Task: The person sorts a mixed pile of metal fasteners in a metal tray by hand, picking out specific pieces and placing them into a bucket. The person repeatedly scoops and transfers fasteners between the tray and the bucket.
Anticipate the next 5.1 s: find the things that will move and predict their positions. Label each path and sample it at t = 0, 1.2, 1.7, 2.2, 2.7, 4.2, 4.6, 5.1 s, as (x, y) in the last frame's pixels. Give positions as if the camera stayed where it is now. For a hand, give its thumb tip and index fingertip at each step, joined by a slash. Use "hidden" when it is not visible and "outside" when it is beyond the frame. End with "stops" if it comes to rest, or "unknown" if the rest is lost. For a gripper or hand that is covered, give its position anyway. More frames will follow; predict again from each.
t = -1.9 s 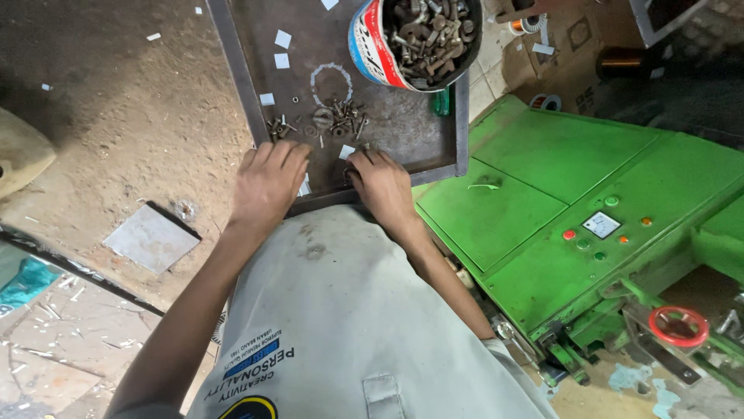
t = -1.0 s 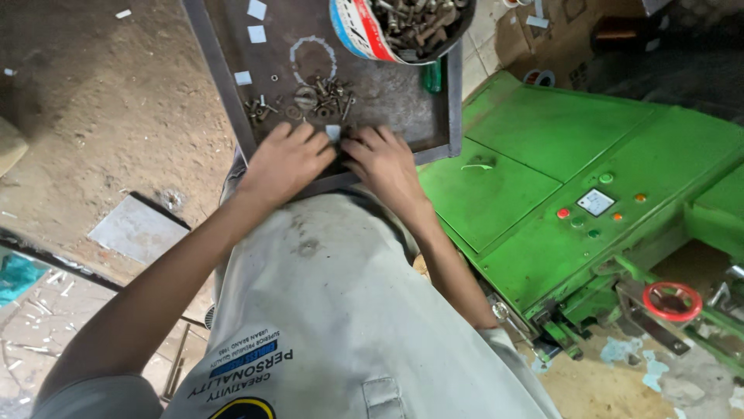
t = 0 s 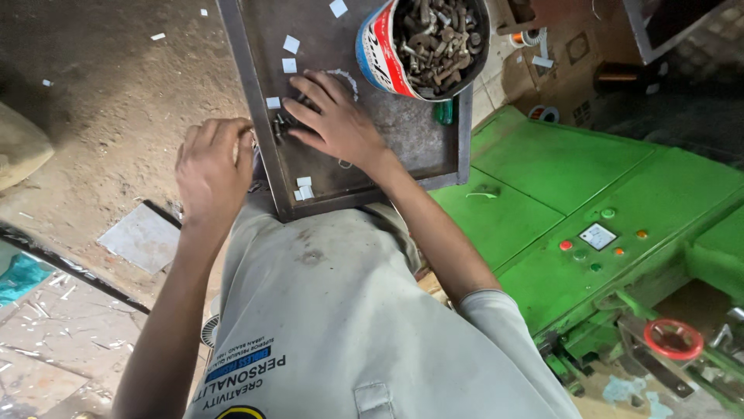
bunch of small metal fasteners: (355, 125) (355, 125) (355, 125) (300, 119) hidden hidden (297, 121) (295, 134)
left hand: (249, 137)/(246, 125) (269, 141)/(264, 129) (282, 133)/(289, 109) (251, 136)/(247, 123) (236, 140)/(234, 125) (245, 123)/(241, 105) (268, 142)/(267, 112) (258, 126)/(254, 107)
right hand: (292, 133)/(286, 100) (409, 27)/(424, 62) (430, 27)/(447, 36) (288, 140)/(303, 77) (283, 153)/(269, 126) (273, 101)/(269, 82) (431, 73)/(450, 63) (284, 163)/(285, 105)

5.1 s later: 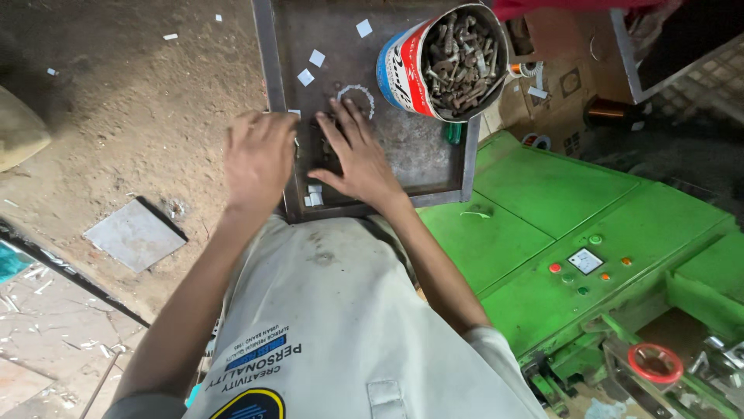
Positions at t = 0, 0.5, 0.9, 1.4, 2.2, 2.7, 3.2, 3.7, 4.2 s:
bunch of small metal fasteners: (324, 145) (335, 133) (342, 126) (349, 118) stops
left hand: (294, 134)/(293, 116) (269, 138)/(268, 123) (267, 136)/(268, 125) (303, 155)/(302, 130) (272, 132)/(277, 122) (297, 158)/(301, 141) (306, 147)/(305, 144) (469, 99)/(462, 85) (366, 153)/(369, 140)
right hand: (313, 171)/(322, 117) (307, 129)/(315, 119) (312, 98)/(331, 106) (473, 28)/(485, 59) (313, 160)/(305, 133) (346, 152)/(349, 141) (361, 160)/(358, 149) (489, 113)/(512, 99) (391, 170)/(397, 145)

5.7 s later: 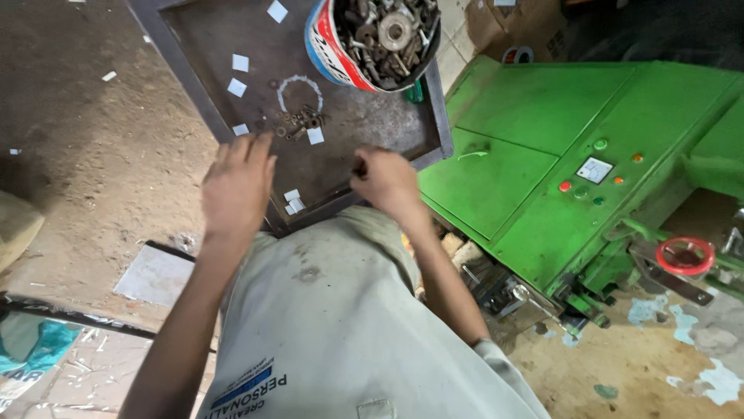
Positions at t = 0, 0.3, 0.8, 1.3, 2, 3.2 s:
left hand: (273, 158)/(265, 133) (277, 157)/(264, 131) (270, 147)/(264, 127) (283, 148)/(274, 138) (346, 88)/(336, 64) (275, 146)/(275, 139)
right hand: (360, 172)/(360, 161) (417, 132)/(431, 120) (427, 74)/(438, 66) (315, 138)/(312, 104) (289, 140)/(287, 107) (383, 82)/(381, 63)

